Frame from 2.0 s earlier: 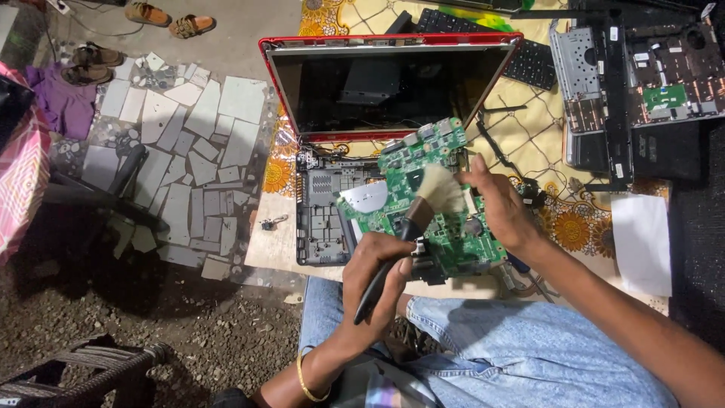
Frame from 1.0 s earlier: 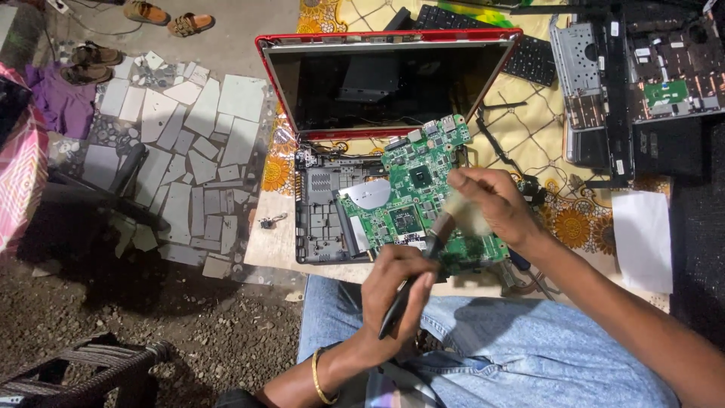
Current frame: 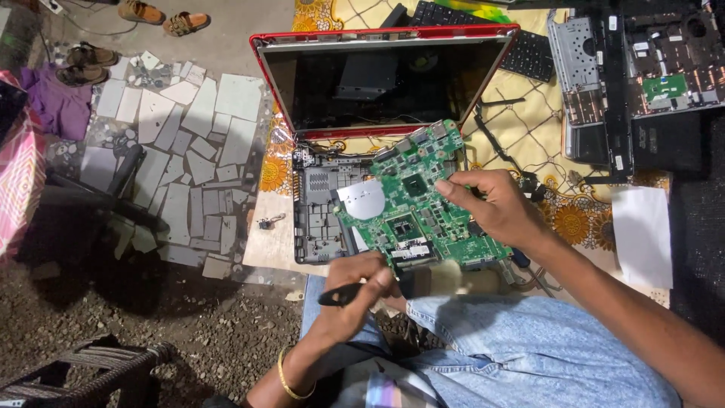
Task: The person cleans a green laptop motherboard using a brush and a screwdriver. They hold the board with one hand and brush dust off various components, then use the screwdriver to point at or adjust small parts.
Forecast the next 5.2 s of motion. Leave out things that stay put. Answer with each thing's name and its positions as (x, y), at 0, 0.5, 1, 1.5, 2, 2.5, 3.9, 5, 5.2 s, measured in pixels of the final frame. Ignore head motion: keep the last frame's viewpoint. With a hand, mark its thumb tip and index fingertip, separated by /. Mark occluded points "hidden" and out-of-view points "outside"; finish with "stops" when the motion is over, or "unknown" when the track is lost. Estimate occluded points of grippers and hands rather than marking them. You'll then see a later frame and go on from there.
green laptop motherboard: (425, 206) (431, 202) (448, 191) (449, 187) (466, 181) (478, 183) (535, 119) (499, 144) (483, 158)
black-handled paintbrush: (391, 288) (385, 254) (377, 292) (372, 314) (358, 312) (336, 308) (363, 224) (343, 219) (343, 219)
green-handled screwdriver: hidden hidden (447, 269) (447, 269) (447, 269) (447, 269) (447, 269) (422, 289) (397, 327)
left hand: (382, 274)/(390, 297) (385, 273)/(381, 284) (384, 301)/(371, 309) (384, 307)/(357, 324) (353, 302)/(356, 326) (337, 297)/(343, 321) (352, 246)/(356, 225) (400, 311)/(402, 306) (362, 353)/(376, 341)
right hand: (442, 189)/(446, 215) (448, 186)/(474, 214) (468, 169)/(480, 202) (473, 164)/(494, 199) (513, 145)/(538, 183) (528, 145)/(512, 161) (606, 101)/(622, 153) (552, 121)/(570, 167) (520, 143)/(526, 141)

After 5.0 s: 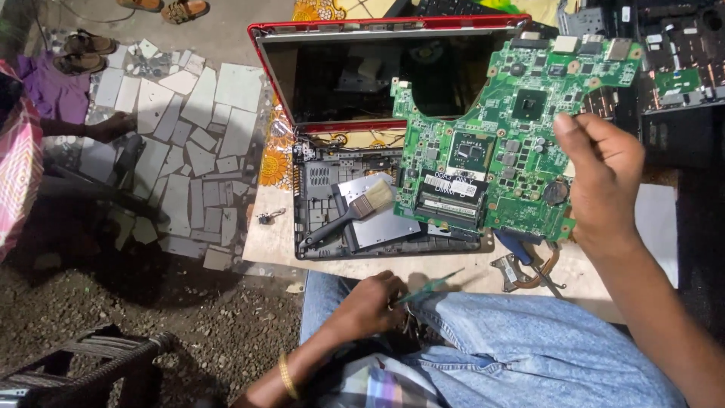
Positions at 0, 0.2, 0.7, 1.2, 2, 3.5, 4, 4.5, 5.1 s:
green laptop motherboard: (504, 142) (487, 155) (477, 185) (481, 186) (491, 199) (514, 228) (527, 216) (517, 220) (525, 226)
green-handled screwdriver: (424, 290) (399, 333) (372, 265) (382, 255) (399, 248) (340, 326) (343, 328) (343, 322) (334, 331)
left hand: (400, 309)/(402, 303) (362, 353)/(377, 340) (377, 271)/(378, 241) (384, 289)/(384, 252) (392, 295)/(402, 251) (366, 329)/(381, 307) (360, 312)/(367, 282) (360, 297)/(369, 276) (344, 307)/(379, 288)
right hand: (561, 118)/(578, 167) (526, 141)/(532, 138) (513, 162)/(547, 196) (528, 165)/(554, 197) (539, 192)/(571, 226) (573, 199)/(589, 217) (599, 202)/(623, 205) (585, 213)/(625, 244) (600, 222)/(624, 229)

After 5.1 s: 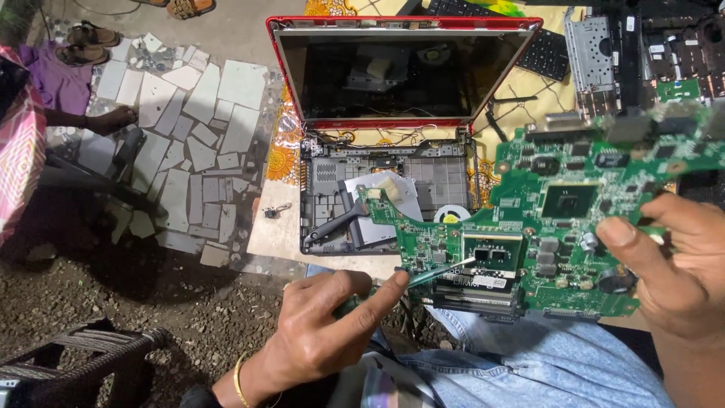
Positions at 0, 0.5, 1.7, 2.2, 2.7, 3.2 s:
green laptop motherboard: (535, 224) (533, 212) (519, 204) (517, 208) (521, 202) (519, 199)
green-handled screwdriver: (412, 280) (410, 276) (429, 259) (422, 266) (425, 268) (431, 265)
left hand: (363, 295)/(398, 276) (379, 285)/(394, 269) (404, 293)/(417, 260) (397, 301)/(410, 266) (398, 301)/(411, 267) (408, 297)/(417, 265)
right hand: (609, 222)/(633, 230) (605, 204)/(626, 201) (579, 198)/(617, 235) (576, 198)/(608, 226) (583, 192)/(605, 209) (579, 190)/(604, 219)

